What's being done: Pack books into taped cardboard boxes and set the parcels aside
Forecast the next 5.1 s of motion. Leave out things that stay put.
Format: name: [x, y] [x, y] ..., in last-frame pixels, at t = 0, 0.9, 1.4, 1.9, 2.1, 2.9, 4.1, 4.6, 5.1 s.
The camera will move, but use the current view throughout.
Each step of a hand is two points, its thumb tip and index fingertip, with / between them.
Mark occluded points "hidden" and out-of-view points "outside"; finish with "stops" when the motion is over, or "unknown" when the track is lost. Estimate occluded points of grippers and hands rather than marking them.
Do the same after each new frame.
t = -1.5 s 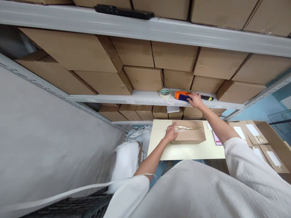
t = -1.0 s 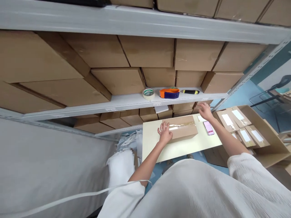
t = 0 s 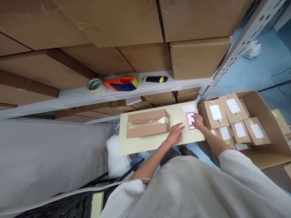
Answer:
white shipping label: [188, 108] [189, 108] [188, 109] [187, 109] [187, 109] [183, 107] [163, 105] [156, 114] [156, 119]
left hand: [179, 134]/[186, 127] [188, 113]/[188, 109] [188, 110]/[186, 106] [186, 111]/[186, 106] [183, 110]/[184, 107] [171, 108]/[173, 106] [145, 111]/[147, 110] [136, 123]/[135, 120] [138, 128]/[137, 125]
right hand: [193, 122]/[191, 116] [194, 108]/[193, 104] [190, 108]/[190, 103] [190, 109]/[189, 105] [193, 108]/[191, 108] [200, 112]/[197, 109] [165, 112]/[167, 110] [152, 121]/[156, 118] [155, 124]/[155, 121]

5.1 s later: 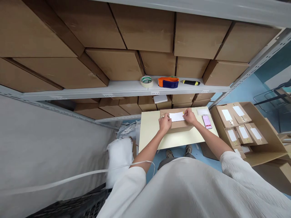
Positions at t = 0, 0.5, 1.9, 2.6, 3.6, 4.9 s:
taped cardboard box: [176, 120] [176, 119] [184, 119] [238, 139] [287, 128] [259, 118]
white shipping label: [176, 117] [177, 117] [186, 116] [242, 136] outside hidden
left hand: [170, 119]/[170, 116] [171, 120]/[173, 116] [177, 122]/[172, 113] [231, 137]/[228, 127] [268, 121]/[274, 108] [248, 112]/[247, 106]
right hand: [184, 116]/[185, 114] [183, 117]/[181, 115] [199, 122]/[200, 117] [256, 149]/[257, 143] outside [266, 125]/[270, 126]

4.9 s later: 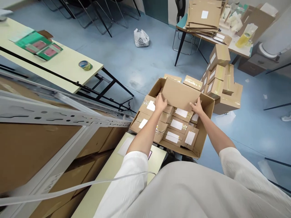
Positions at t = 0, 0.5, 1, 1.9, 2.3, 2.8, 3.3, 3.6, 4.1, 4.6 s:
taped cardboard box: [181, 95] [171, 93] stops
left hand: [166, 100]/[161, 92] [164, 101]/[160, 95] [163, 108]/[164, 103] [162, 133]/[160, 123] [165, 156]/[161, 145] [146, 207]/[136, 197] outside outside outside outside
right hand: [189, 102]/[194, 95] [182, 98]/[185, 95] unknown

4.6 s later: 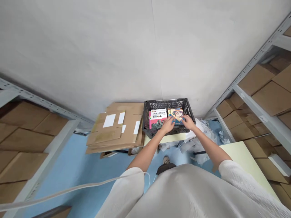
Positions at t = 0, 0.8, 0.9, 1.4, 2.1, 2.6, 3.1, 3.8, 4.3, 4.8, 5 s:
blue book with cartoon cover: [176, 116] [175, 117] [174, 117] [172, 117] [185, 108] [226, 130] [238, 160] [237, 161] [237, 159] [236, 157] [235, 154]
left hand: [174, 123]/[175, 119] [171, 122]/[173, 120] [169, 121]/[171, 119] [166, 122]/[168, 118] [177, 113]/[181, 110] [217, 132]/[223, 127] [232, 158]/[236, 155] [231, 157]/[235, 158] [226, 154]/[234, 156] [227, 151]/[233, 153] [225, 151]/[231, 152]
right hand: [182, 120]/[180, 118] [178, 120]/[178, 118] [176, 119]/[176, 117] [173, 119]/[175, 117] [189, 111]/[193, 109] [232, 136]/[237, 135] unknown

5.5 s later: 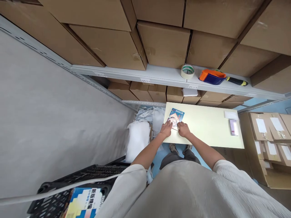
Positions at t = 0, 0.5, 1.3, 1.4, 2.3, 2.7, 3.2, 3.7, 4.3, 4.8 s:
blue book with cartoon cover: [176, 119] [172, 112] [172, 111] [172, 111] [172, 111] [180, 112] [179, 115] [178, 114] [179, 114] [173, 116]
left hand: [169, 131]/[173, 122] [169, 126]/[171, 117] [169, 125]/[171, 116] [169, 125]/[171, 117] [171, 127]/[171, 116] [179, 120]/[178, 114] [174, 117]/[173, 115] unknown
right hand: [179, 130]/[176, 124] [178, 125]/[175, 117] [177, 124]/[175, 116] [178, 123]/[175, 116] [176, 119]/[176, 118] [181, 115]/[184, 116] [184, 120]/[183, 118] [184, 120]/[185, 116] [186, 114]/[182, 118] [177, 126]/[176, 123]

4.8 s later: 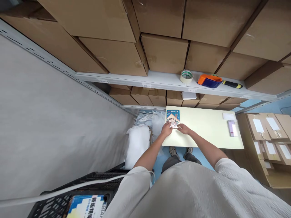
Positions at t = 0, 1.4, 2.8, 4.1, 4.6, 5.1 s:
orange and blue tape dispenser: [210, 81] [210, 81] [210, 81] [210, 81] [207, 80] [221, 94]
black and yellow utility knife: [232, 84] [232, 84] [227, 121] [224, 130] stops
left hand: [172, 127]/[172, 122] [187, 123]/[189, 120] [210, 131]/[211, 129] [203, 128]/[204, 124] [194, 127]/[196, 123] [200, 127]/[202, 125]
right hand: [177, 128]/[176, 126] [221, 103]/[219, 100] [227, 127]/[227, 125] [223, 96]/[221, 90] [213, 82]/[211, 80] [225, 102]/[223, 98]

